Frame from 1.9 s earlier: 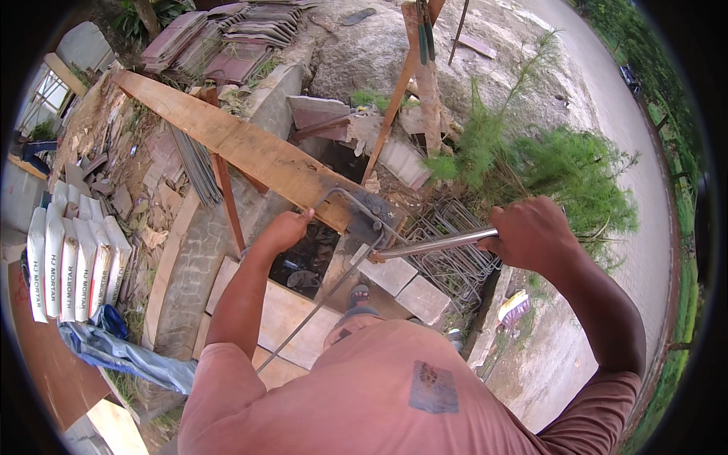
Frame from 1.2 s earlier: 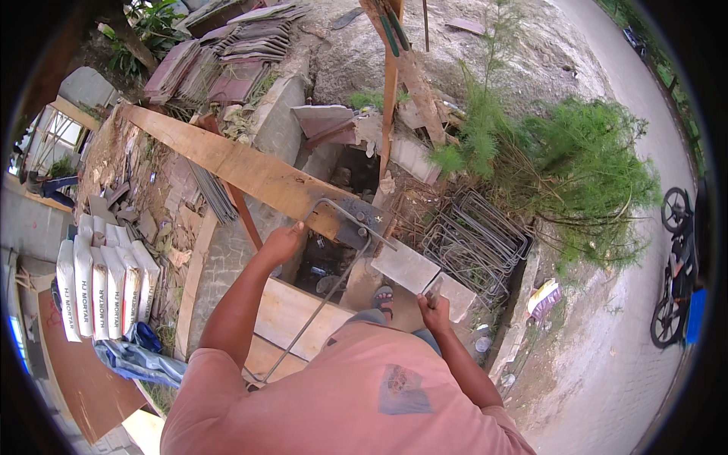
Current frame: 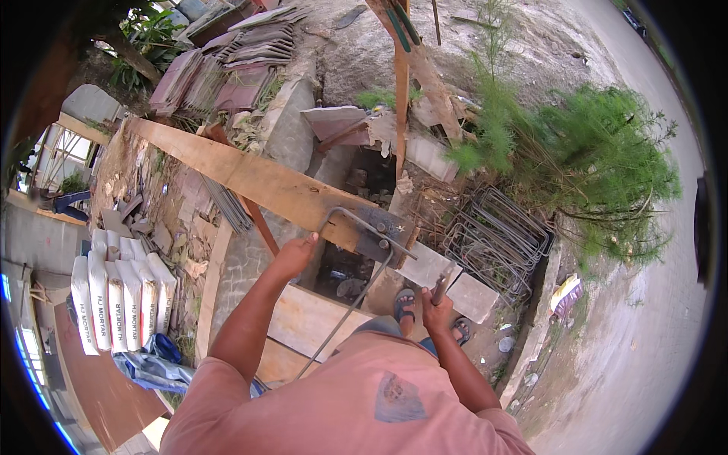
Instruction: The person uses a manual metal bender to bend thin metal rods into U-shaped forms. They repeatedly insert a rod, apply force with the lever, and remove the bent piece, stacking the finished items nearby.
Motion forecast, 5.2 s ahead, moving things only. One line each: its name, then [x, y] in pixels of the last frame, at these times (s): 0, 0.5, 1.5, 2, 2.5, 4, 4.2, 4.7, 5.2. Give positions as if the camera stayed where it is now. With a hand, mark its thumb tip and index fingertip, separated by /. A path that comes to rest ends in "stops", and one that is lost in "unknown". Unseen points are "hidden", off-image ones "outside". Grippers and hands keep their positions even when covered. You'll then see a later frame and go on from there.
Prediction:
steel bending lever: [439, 290] [478, 268] [399, 127] [416, 147] [502, 216] [450, 173] [461, 172] [481, 225] [456, 291]
thin metal rod: [350, 309] [366, 323] [378, 327] [376, 333] [382, 328] [317, 307] [318, 298] [320, 283] [338, 280]
left hand: [318, 231]/[308, 257] [324, 233]/[313, 262] [328, 231]/[312, 260] [331, 232]/[314, 260] [329, 231]/[311, 261] [237, 366]/[233, 363] [230, 358]/[241, 351] [245, 328]/[249, 330] [251, 328]/[257, 321]
right hand: [424, 288]/[425, 299] [476, 285]/[490, 291] [384, 152]/[382, 142] [409, 167]/[415, 158] [508, 217]/[507, 209] [504, 140]/[506, 137] [516, 149]/[519, 147] [537, 248]/[547, 246] [490, 338]/[506, 339]

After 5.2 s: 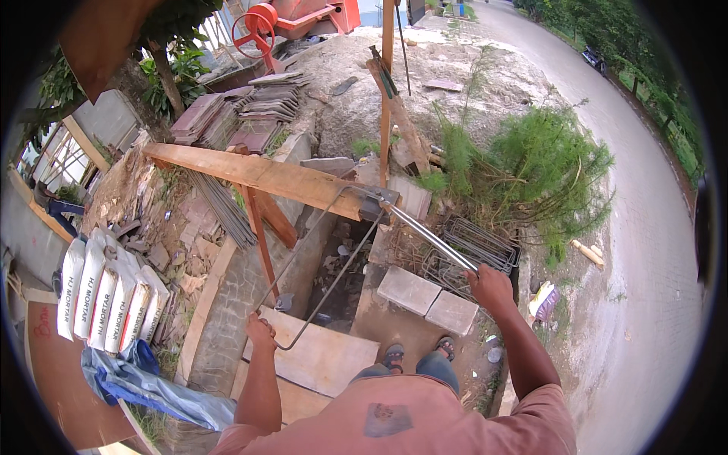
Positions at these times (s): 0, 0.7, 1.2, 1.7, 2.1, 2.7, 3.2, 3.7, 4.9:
steel bending lever: [432, 239] [426, 240] [441, 246] [492, 265] [526, 368] [525, 402] [534, 378] [529, 410] [526, 376]
thin metal rod: [332, 284] [324, 273] [335, 293] [413, 224] [429, 240] [473, 307] [486, 267] [499, 249] hidden
left hand: [254, 312]/[259, 309] [245, 308]/[251, 316] [234, 321]/[243, 323] [405, 153]/[423, 144] [513, 306]/[499, 311] [483, 252]/[476, 263] [541, 273]/[529, 275] [525, 201]/[517, 206] [400, 365]/[387, 362]
right hand: [469, 272]/[483, 277] [452, 274]/[468, 285] [471, 274]/[486, 279] [503, 290]/[509, 297] [531, 382]/[534, 387] [526, 413]/[522, 425] [534, 397]/[533, 409] [526, 425]/[524, 434] [529, 387]/[534, 391]

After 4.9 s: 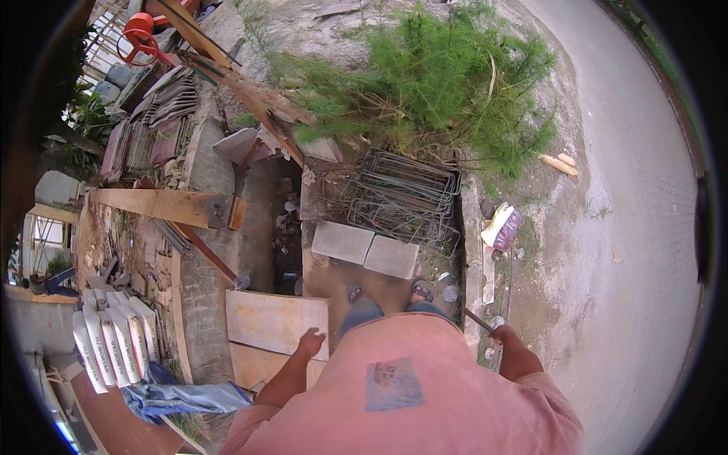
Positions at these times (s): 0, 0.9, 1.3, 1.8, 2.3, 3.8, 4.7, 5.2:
steel bending lever: [482, 323] [232, 193] [176, 187] [160, 192] [167, 186] [174, 183] [160, 191] [160, 188]
thin metal rod: hidden hidden hidden hidden hidden [172, 233] [152, 252] [156, 293]
left hand: [325, 334]/[317, 330] [286, 374]/[290, 374] [326, 381]/[330, 380] [266, 364]/[272, 365] [252, 347]/[259, 351] [207, 264]/[211, 266] [186, 286]/[193, 289] [211, 341]/[223, 346]
right hand: [486, 335]/[493, 339] [271, 219]/[275, 213] [200, 191]/[198, 179] [171, 203]/[167, 189] [179, 199]/[174, 187] [180, 201]/[178, 188] [177, 199]/[172, 187] [177, 187]/[174, 180]

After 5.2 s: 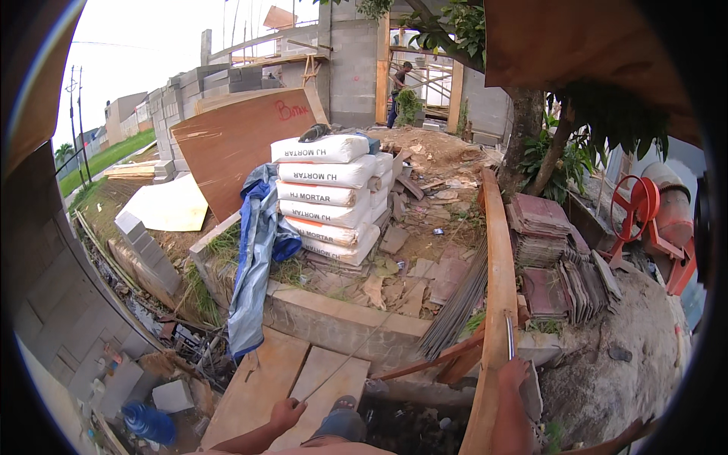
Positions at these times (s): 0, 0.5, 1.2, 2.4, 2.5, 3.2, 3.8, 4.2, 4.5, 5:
steel bending lever: [510, 339] [528, 321] [513, 390] [475, 427] [475, 443] outside outside outside outside outside
thin metal rod: [381, 324] [400, 311] [500, 388] [432, 428] [434, 434] outside outside stops
left hand: [307, 404]/[299, 407] [297, 414]/[288, 415] [292, 380]/[289, 374] [408, 266]/[418, 253] [419, 277]/[429, 265] [492, 384]/[507, 369] [481, 447]/[498, 434] [483, 443]/[501, 427] unknown
right hand: [506, 369]/[514, 361] [521, 350]/[530, 347] [531, 392]/[531, 384] [454, 450]/outside outside outside outside outside outside outside

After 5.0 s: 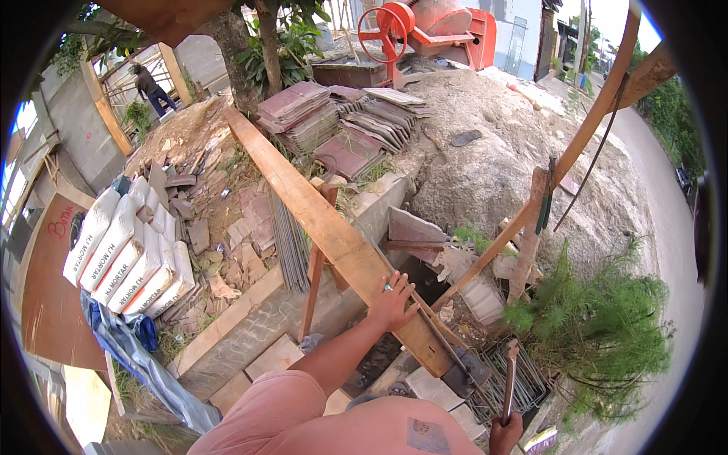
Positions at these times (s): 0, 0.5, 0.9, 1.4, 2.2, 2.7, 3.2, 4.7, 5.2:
steel bending lever: [510, 383] [502, 374] [491, 374] [529, 380] [518, 359] [518, 351] [519, 346] hidden [518, 332]
thin metal rod: [449, 350] [460, 346] [467, 368] [463, 375] [458, 374] [457, 375] hidden [512, 423] [474, 389]
left hand: [416, 306]/[412, 283] [423, 294]/[411, 270] [433, 310]/[408, 287] [425, 307]/[402, 285] [424, 311]/[400, 289] [420, 312]/[397, 289] unknown
right hand: [495, 418]/[503, 416] [497, 403]/[509, 408] [488, 406]/[498, 407] [544, 403]/[553, 401] [529, 361]/[534, 353] [526, 350]/[529, 343] [529, 344]/[528, 339] [570, 289]/[578, 284] [567, 337]/[571, 331]

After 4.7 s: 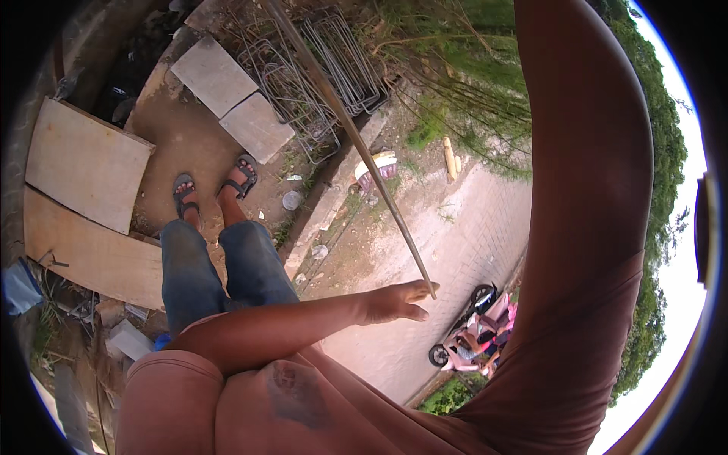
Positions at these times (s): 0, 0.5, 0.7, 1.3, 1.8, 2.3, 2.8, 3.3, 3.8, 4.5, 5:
steel bending lever: hidden outside outside outside outside outside [195, 22] [230, 12] [267, 46] [326, 78] outside
thin metal rod: [330, 97] outside outside hidden hidden hidden hidden outside hidden hidden hidden
left hand: [422, 320]/[433, 294] [349, 324]/[346, 333] [284, 336]/[286, 343] [83, 309]/[84, 314] [76, 334]/[82, 346] [38, 294]/[40, 306] unknown
right hand: outside outside outside [365, 38]/[394, 52] [355, 71]/[385, 78] [314, 110]/[354, 144] [208, 189]/[246, 208] [237, 126]/[261, 128] [233, 144]/[246, 164] [323, 159]/[330, 167] [326, 12]/[331, 23]

